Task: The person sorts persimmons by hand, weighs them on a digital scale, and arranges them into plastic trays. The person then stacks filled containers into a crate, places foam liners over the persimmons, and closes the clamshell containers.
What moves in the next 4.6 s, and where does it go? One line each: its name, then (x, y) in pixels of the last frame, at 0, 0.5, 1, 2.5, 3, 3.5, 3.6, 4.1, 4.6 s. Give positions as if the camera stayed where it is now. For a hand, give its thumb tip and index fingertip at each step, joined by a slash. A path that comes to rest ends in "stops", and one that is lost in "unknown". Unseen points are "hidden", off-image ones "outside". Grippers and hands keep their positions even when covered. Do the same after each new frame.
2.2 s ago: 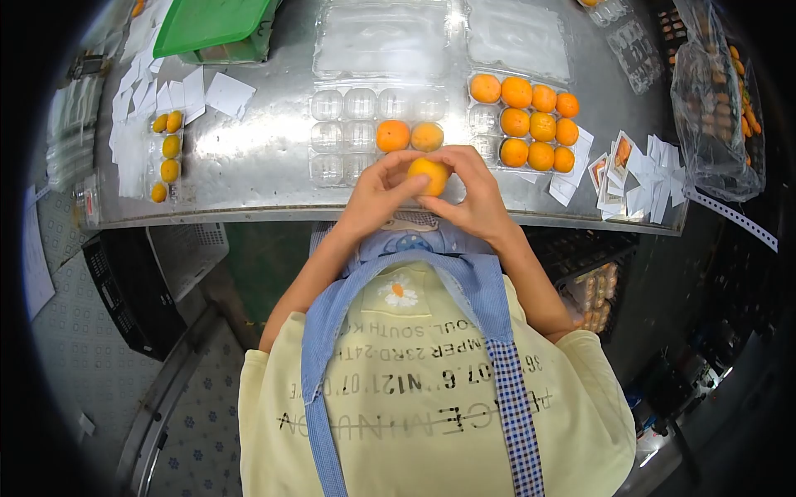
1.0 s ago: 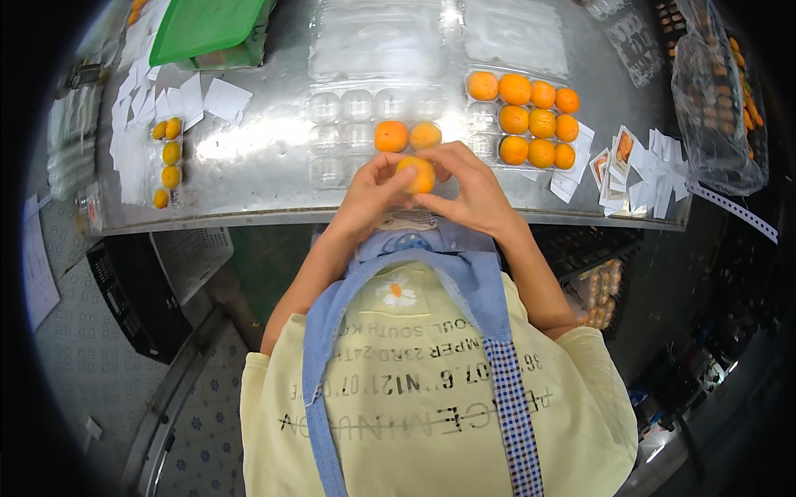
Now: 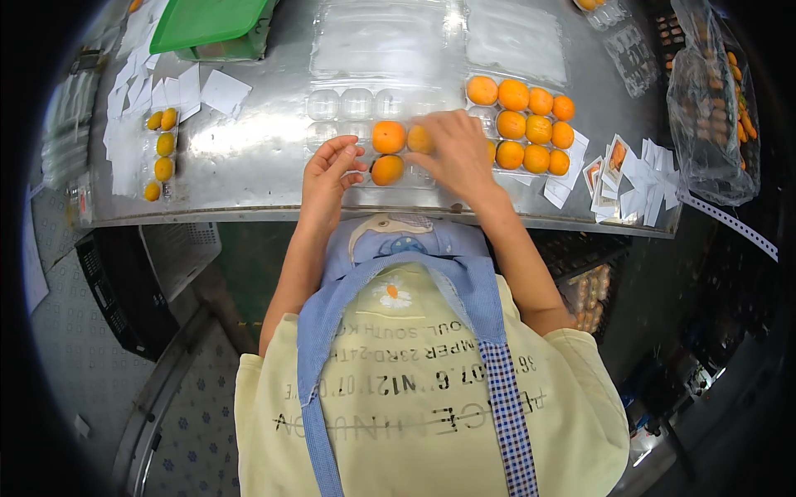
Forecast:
yellow-orange persimmon: (489, 153) (489, 153) (489, 153) (338, 98) (148, 28) (169, 25) (174, 23) (165, 33) (165, 33)
deep orange persimmon: (388, 137) (404, 128) (482, 120) (361, 49) outside (175, 5) stops
golden persimmon: (536, 158) (536, 158) (536, 158) (443, 131) (168, 42) (175, 40) (180, 37) (158, 55) (158, 55)
bright orange persimmon: (540, 101) (540, 101) (540, 101) (481, 35) outside outside outside stops
clear clamshell of persimmons: (519, 108) (519, 108) (519, 108) (446, 46) outside outside stops
left hand: (353, 147)/(357, 140) (344, 151)/(349, 144) (429, 173)/(433, 165) (320, 94)/(321, 97) (134, 38)/(139, 44) (147, 37)/(154, 40) (150, 37)/(155, 39) (131, 70)/(133, 66) (129, 82)/(134, 75)
right hand: (414, 155)/(419, 123) (408, 143)/(415, 108) (480, 134)/(492, 111) (567, 6)/(558, 16) outside outside outside outside outside

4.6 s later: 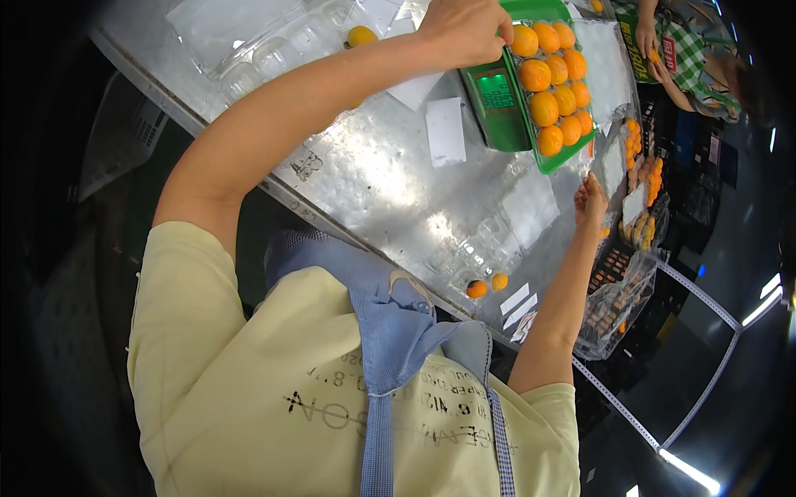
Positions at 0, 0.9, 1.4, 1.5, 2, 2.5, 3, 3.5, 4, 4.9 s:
golden persimmon: (544, 108) (558, 109) (582, 115) (582, 115) (563, 111) (434, 161) (416, 176) (413, 179) (439, 206) (497, 240)
bright orange persimmon: (578, 94) (578, 94) (578, 94) (578, 94) (578, 94) (578, 94) (549, 140) (513, 190) (475, 240) (504, 250)
left hand: (497, 37)/(502, 37) (438, 188)/(438, 184) (427, 186)/(429, 184) (448, 166)/(450, 164) (459, 150)/(460, 153) (444, 114)/(465, 146) (426, 158)/(434, 172) (425, 170)/(431, 167) (451, 221)/(453, 195) (491, 255)/(514, 240)
right hand: (593, 175)/(589, 173) (545, 115)/(573, 106) (572, 135)/(586, 132) (567, 124)/(586, 124) (552, 117)/(572, 113) (539, 145)/(554, 118) (580, 65)/(594, 57) (643, 109)/(633, 90) (480, 253)/(491, 235) (513, 290)/(520, 282)

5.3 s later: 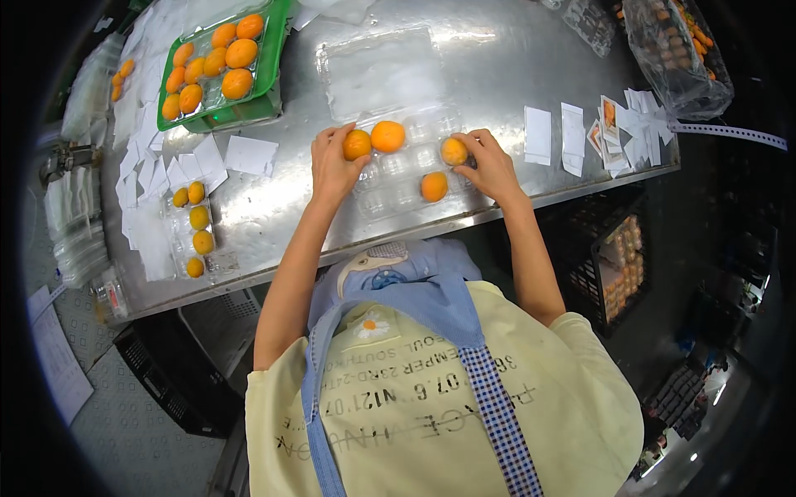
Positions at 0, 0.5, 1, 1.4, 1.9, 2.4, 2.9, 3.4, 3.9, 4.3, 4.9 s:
yellowish persimmon with green calyx: (454, 152) (447, 156) (408, 174) (370, 181) (371, 209) (309, 221) (295, 232) (282, 241) stops
small orange persimmon: (433, 186) (433, 186) (433, 186) (432, 187) (438, 182) (317, 193) (285, 199) stops
golden persimmon: (357, 144) (354, 144) (354, 144) (354, 144) (354, 144) (354, 144) (351, 146) (365, 160) (368, 168) (415, 110) (299, 153)
bright orange persimmon: (388, 137) (388, 137) (388, 137) (388, 137) (388, 137) (382, 141) (384, 153) (386, 165) (390, 174) (409, 153) (339, 166)
clear plastic clamshell with liner: (393, 122) (393, 122) (393, 122) (393, 122) (393, 122) (393, 122) (393, 122) (393, 122) (406, 134) (304, 146) (200, 272)
left hand: (362, 155)/(351, 124) (415, 170)/(409, 146) (415, 192)/(408, 159) (373, 187)/(373, 162) (391, 207)/(390, 191) (310, 192)/(311, 193) (262, 194)/(250, 193) (362, 128)/(349, 129) (346, 127)/(354, 133) (234, 197)/(250, 194) (186, 352)/(187, 339)
right hand: (460, 167)/(461, 136) (451, 174)/(447, 143) (424, 195)/(419, 157) (433, 182)/(435, 153) (430, 205)/(433, 168) (372, 169)/(373, 123) (349, 163)/(342, 129) (359, 181)/(356, 145) (364, 184)/(366, 148) (395, 140)/(408, 96) (292, 178)/(290, 144)

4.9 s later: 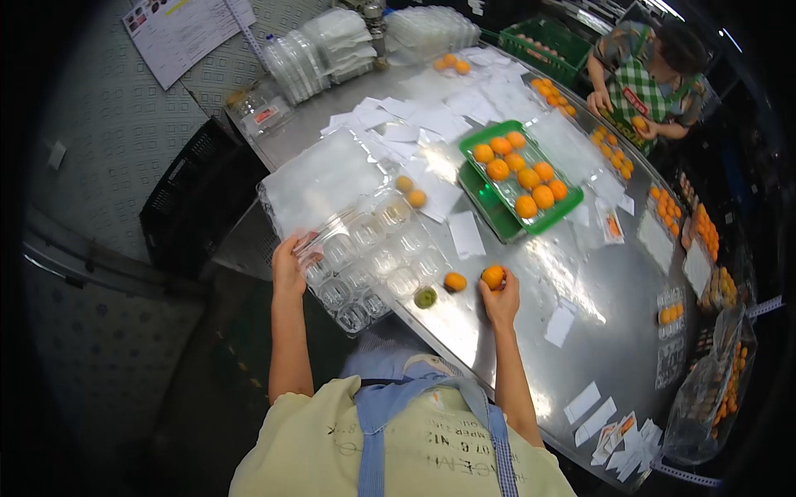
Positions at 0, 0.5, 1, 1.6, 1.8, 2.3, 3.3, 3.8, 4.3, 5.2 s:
golden persimmon: (494, 276) (475, 254) stops
bright orange persimmon: (510, 310) (480, 284) stops
clear plastic clamshell with liner: (351, 224) (226, 128) outside (317, 41) (319, 53) stops
left hand: (293, 234)/(304, 232) (192, 139)/(197, 135) (236, 14)/(233, 11) (324, 41)/(319, 30) (324, 35)/(318, 25) (355, 76)/(364, 63) (511, 389)/(520, 387) (569, 456)/(573, 455) (549, 452)/(571, 448) (534, 450)/(565, 444)
right hand: (483, 284)/(503, 268) (519, 277)/(530, 276) (525, 353)/(533, 357) (494, 350)/(499, 354) (506, 365)/(510, 366) (396, 126)/(414, 102) unknown

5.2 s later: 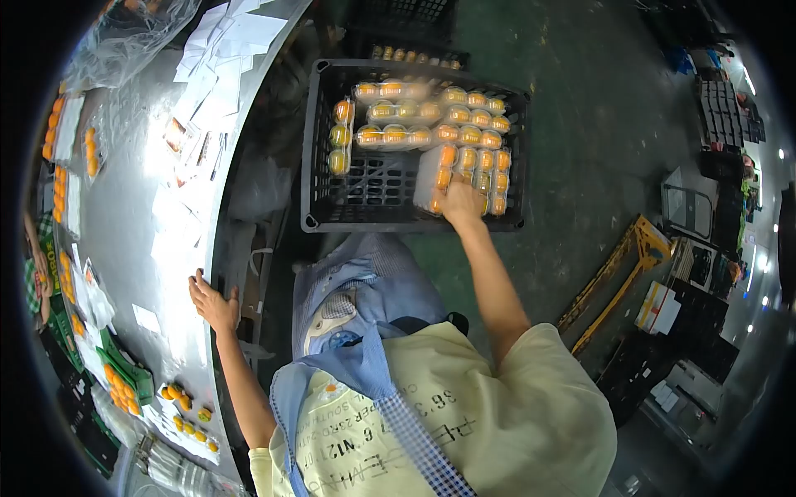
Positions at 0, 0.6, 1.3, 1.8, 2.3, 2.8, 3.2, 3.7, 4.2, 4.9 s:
clear clamshell of persimmons: (437, 178) (429, 173) (305, 241) (167, 352) (166, 333) (165, 330) (169, 319) (166, 323) (152, 343) (154, 339)
left hand: (230, 291)/(197, 269) (229, 290)/(198, 271) (213, 284)/(176, 279) (142, 368)/(142, 338) (162, 358)/(161, 351) (190, 369)/(188, 364) (190, 368)/(188, 366) (191, 362)/(190, 364) (179, 374)/(178, 378) (158, 353)/(165, 341)
right hand: (434, 191)/(458, 181) (420, 185)/(441, 168) (378, 296)/(338, 287) (187, 380)/(177, 390) (152, 341)/(154, 323) (170, 373)/(162, 376) (185, 373)/(178, 374) (171, 386)/(165, 386) (139, 390)/(137, 399) (139, 335)/(137, 326)

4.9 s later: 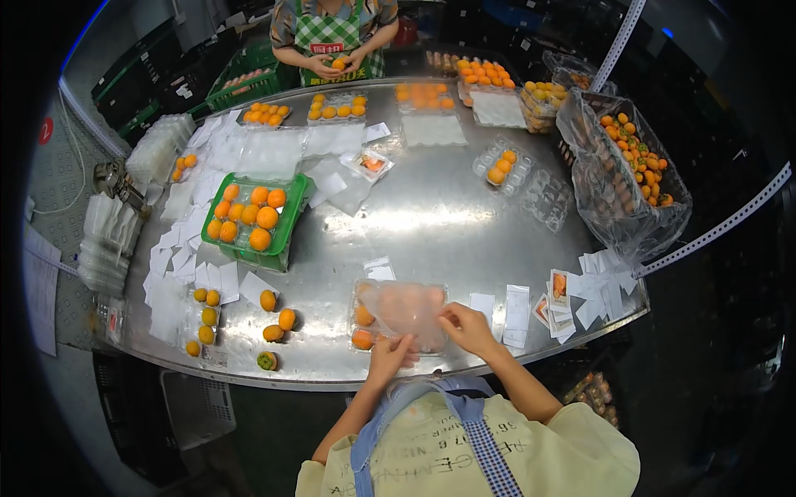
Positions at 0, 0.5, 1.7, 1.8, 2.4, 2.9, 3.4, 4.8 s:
white foam liner: (403, 313) (407, 315) (408, 315) (408, 316) (391, 311) (388, 316) (371, 279) (388, 254)
left hand: (411, 339)/(414, 338) (419, 335)/(427, 336) (393, 275)/(417, 284) (387, 269)/(418, 281) (324, 298)/(329, 294) (364, 332)/(353, 320) (347, 314)/(326, 299) (354, 337)/(352, 332)
right hand: (443, 321)/(444, 312) (448, 350)/(448, 350) (437, 286)/(440, 271) (439, 272)/(439, 265) (428, 256)/(432, 245) (411, 310)/(411, 293) (399, 274)/(392, 247) (410, 259)/(399, 251)

